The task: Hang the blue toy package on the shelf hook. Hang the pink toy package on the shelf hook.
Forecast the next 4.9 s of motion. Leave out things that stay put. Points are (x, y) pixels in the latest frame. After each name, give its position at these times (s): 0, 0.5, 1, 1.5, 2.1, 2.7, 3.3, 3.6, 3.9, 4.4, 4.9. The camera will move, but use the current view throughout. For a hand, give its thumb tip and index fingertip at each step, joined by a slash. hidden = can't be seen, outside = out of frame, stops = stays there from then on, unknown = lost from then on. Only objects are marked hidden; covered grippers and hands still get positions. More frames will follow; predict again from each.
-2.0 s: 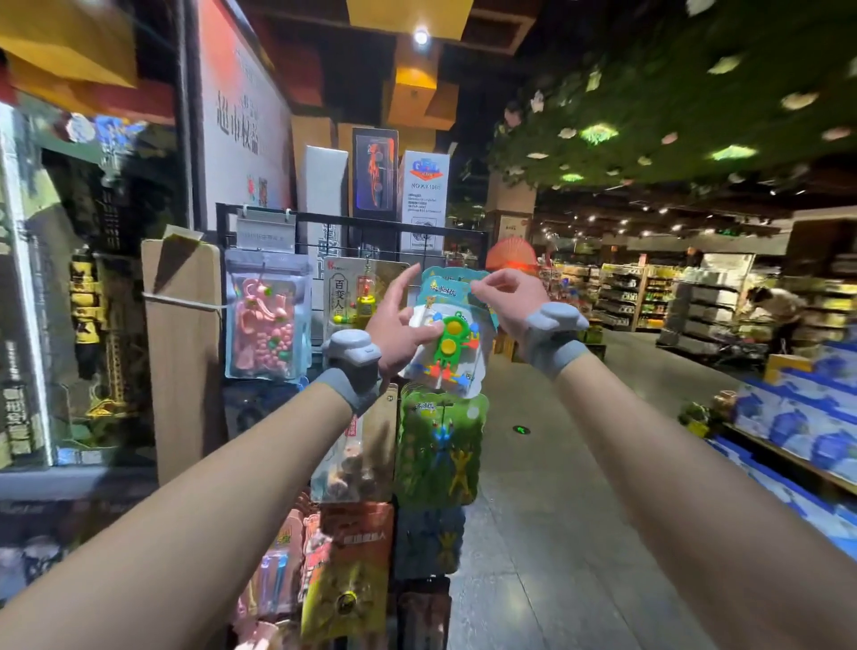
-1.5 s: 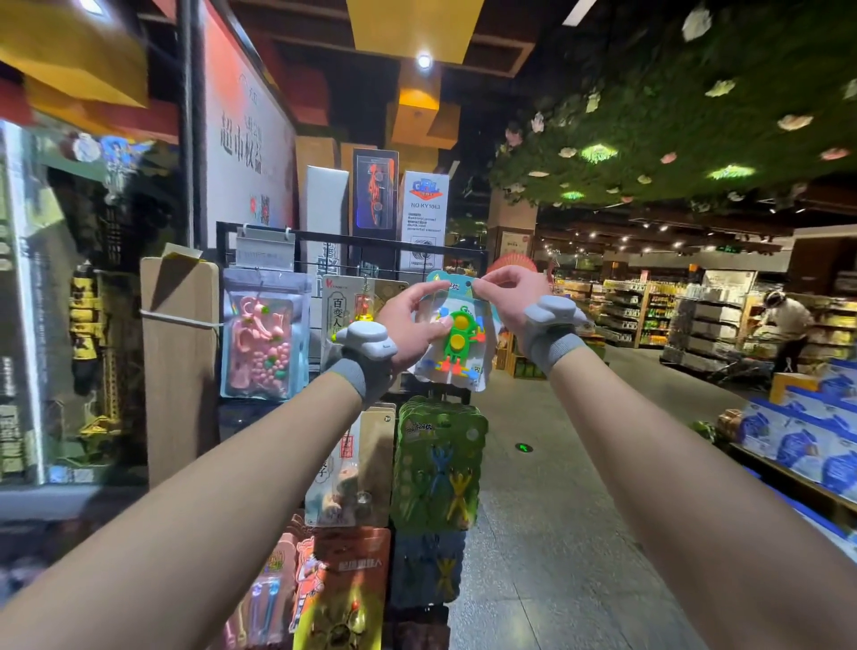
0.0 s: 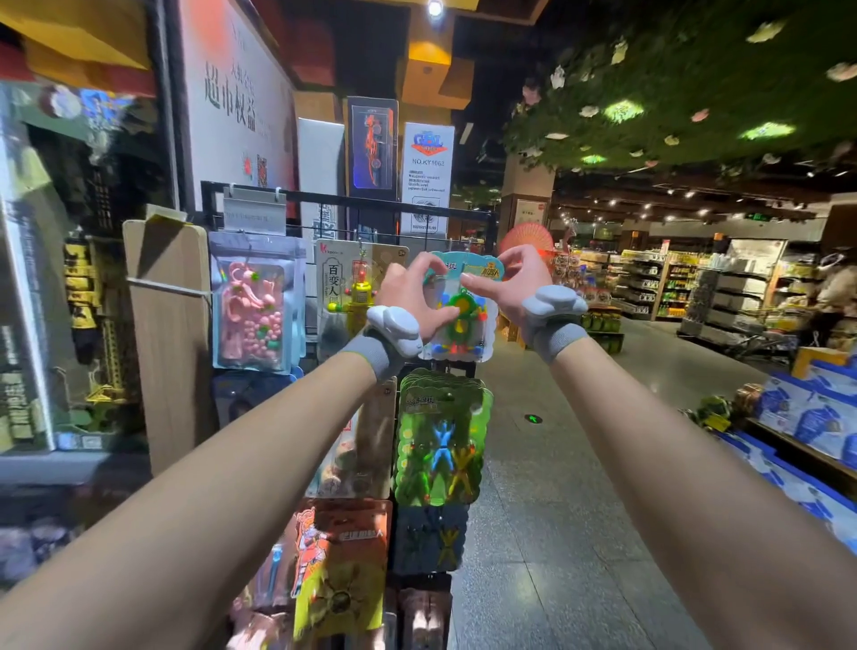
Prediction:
left hand: (461, 308)/(444, 271) (399, 360)/(386, 381) outside outside outside outside outside outside outside outside outside
right hand: (459, 275)/(496, 264) (493, 306)/(511, 330) (388, 644)/outside outside outside outside outside outside outside outside outside

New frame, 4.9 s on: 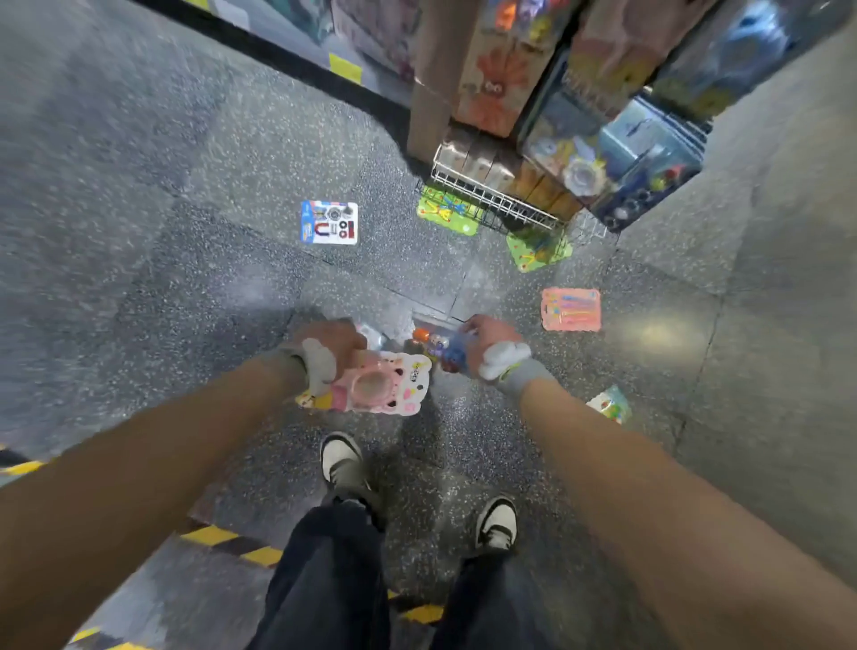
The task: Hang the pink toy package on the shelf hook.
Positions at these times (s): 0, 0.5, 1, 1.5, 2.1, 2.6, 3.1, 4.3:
blue package with small colorful figures: (442, 343) (416, 169) outside outside outside outside outside outside
pink bear-shaped toy package: (372, 385) (318, 191) outside outside outside outside outside outside
left hand: (348, 365)/(357, 349) (350, 174)/(391, 164) outside outside outside outside outside outside
right hand: (471, 346)/(464, 331) (413, 145)/(427, 146) outside outside outside outside outside outside

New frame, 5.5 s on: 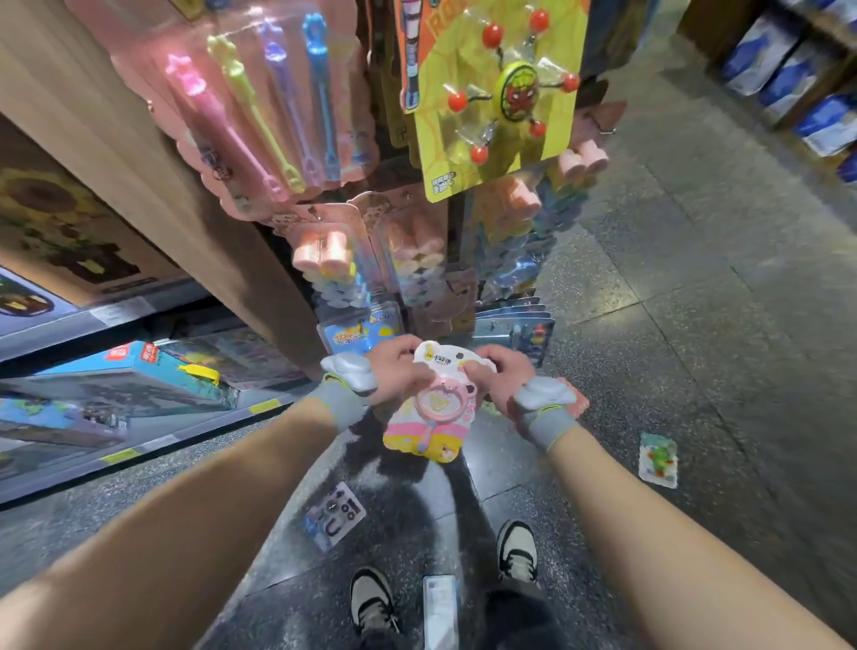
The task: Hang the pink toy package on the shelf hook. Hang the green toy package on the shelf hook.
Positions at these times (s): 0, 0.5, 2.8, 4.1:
pink bear-shaped toy package: (437, 402) (469, 363) (449, 308) (449, 308)
left hand: (436, 375)/(433, 362) (447, 315)/(428, 330) (441, 445)/(437, 459) (401, 438)/(408, 401)
right hand: (465, 363)/(466, 362) (485, 308)/(490, 327) (515, 439)/(520, 444) (479, 405)/(495, 386)

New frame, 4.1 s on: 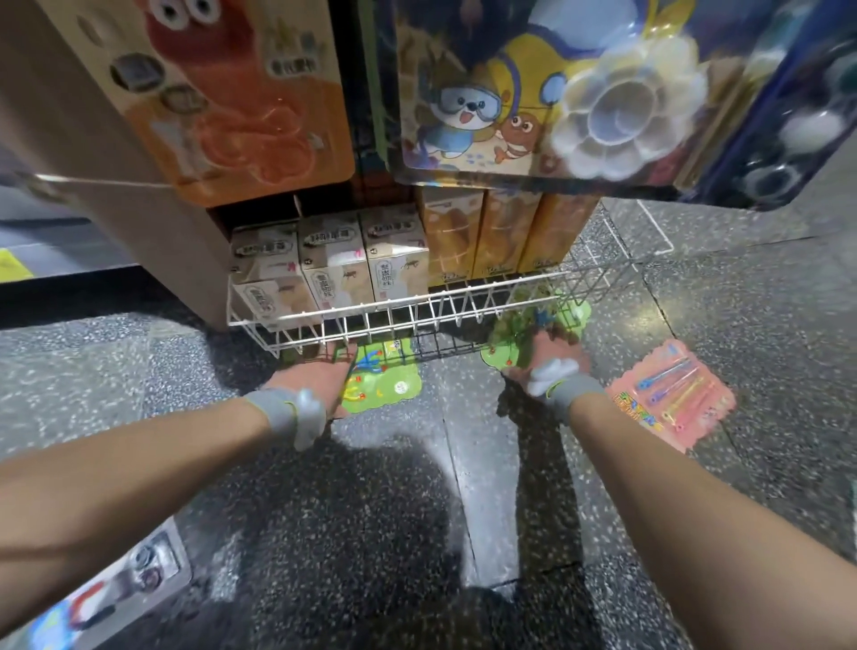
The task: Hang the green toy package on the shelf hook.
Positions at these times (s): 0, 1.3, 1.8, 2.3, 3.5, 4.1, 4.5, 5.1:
green package with three climbing figures: (375, 375) hidden (381, 394) (369, 404) hidden hidden hidden hidden
green package with three climbing figures: (533, 328) (522, 380) (520, 376) (509, 385) hidden hidden hidden hidden
right hand: (505, 368)/(541, 337) (491, 379)/(547, 364) (478, 369)/(554, 361) (481, 368)/(548, 343) unknown

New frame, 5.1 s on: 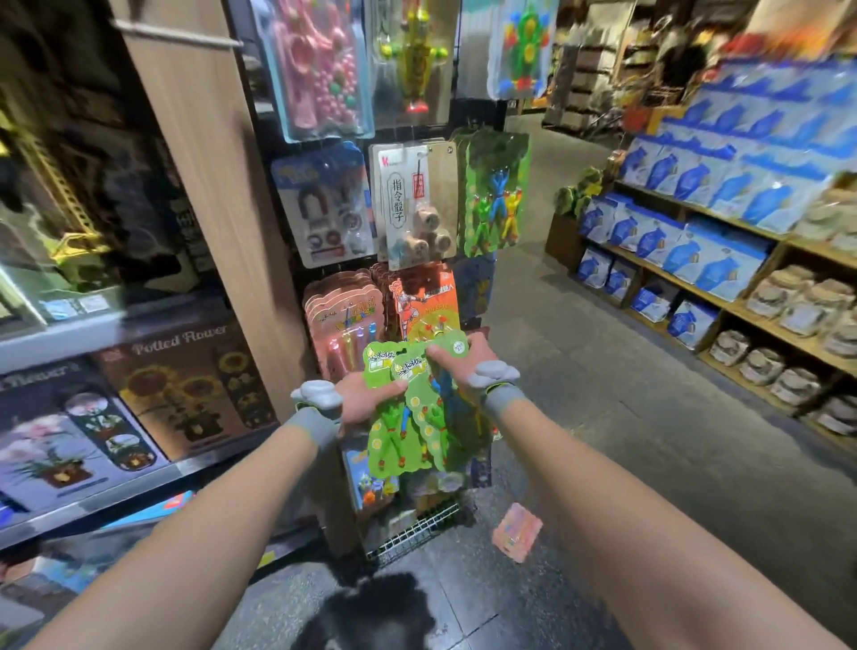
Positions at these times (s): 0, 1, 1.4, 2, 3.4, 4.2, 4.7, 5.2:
green package with three climbing figures: (395, 410) (471, 245) (459, 217) (450, 207) (445, 213) (479, 208) (529, 190) (536, 184)
green package with three climbing figures: (449, 402) (513, 243) (518, 193) (513, 199) (503, 194) (505, 199) (530, 201) hidden
left hand: (411, 381)/(395, 394) (473, 214)/(444, 233) (448, 192)/(423, 214) (446, 178)/(407, 209) (437, 188)/(404, 211) (459, 183)/(439, 199) (491, 170)/(477, 194) (514, 158)/(490, 182)
right hand: (428, 345)/(473, 336) (496, 163)/(522, 178) (518, 113)/(553, 132) (510, 126)/(538, 149) (524, 126)/(536, 148) (517, 146)/(534, 158) (535, 145)/(531, 160) (538, 142)/(548, 149)

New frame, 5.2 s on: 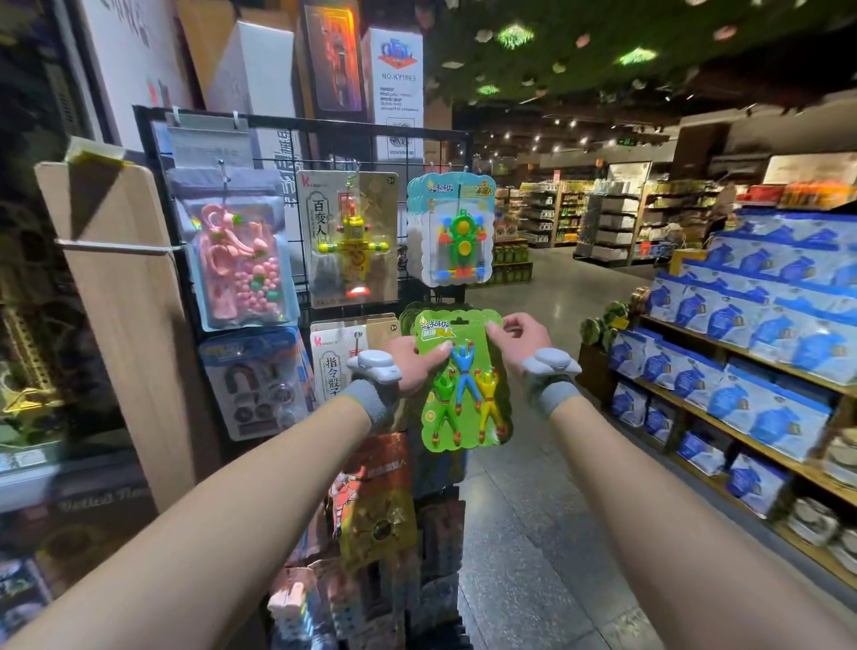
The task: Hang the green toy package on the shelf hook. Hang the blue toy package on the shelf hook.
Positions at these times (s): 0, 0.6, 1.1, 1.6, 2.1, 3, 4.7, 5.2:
left hand: (452, 342)/(425, 367) (444, 350)/(403, 376) (427, 363)/(392, 401) (375, 544)/(351, 578) outside outside outside outside
right hand: (486, 323)/(498, 329) (481, 323)/(494, 330) (483, 357)/(497, 362) (471, 484)/(477, 514) outside outside outside outside

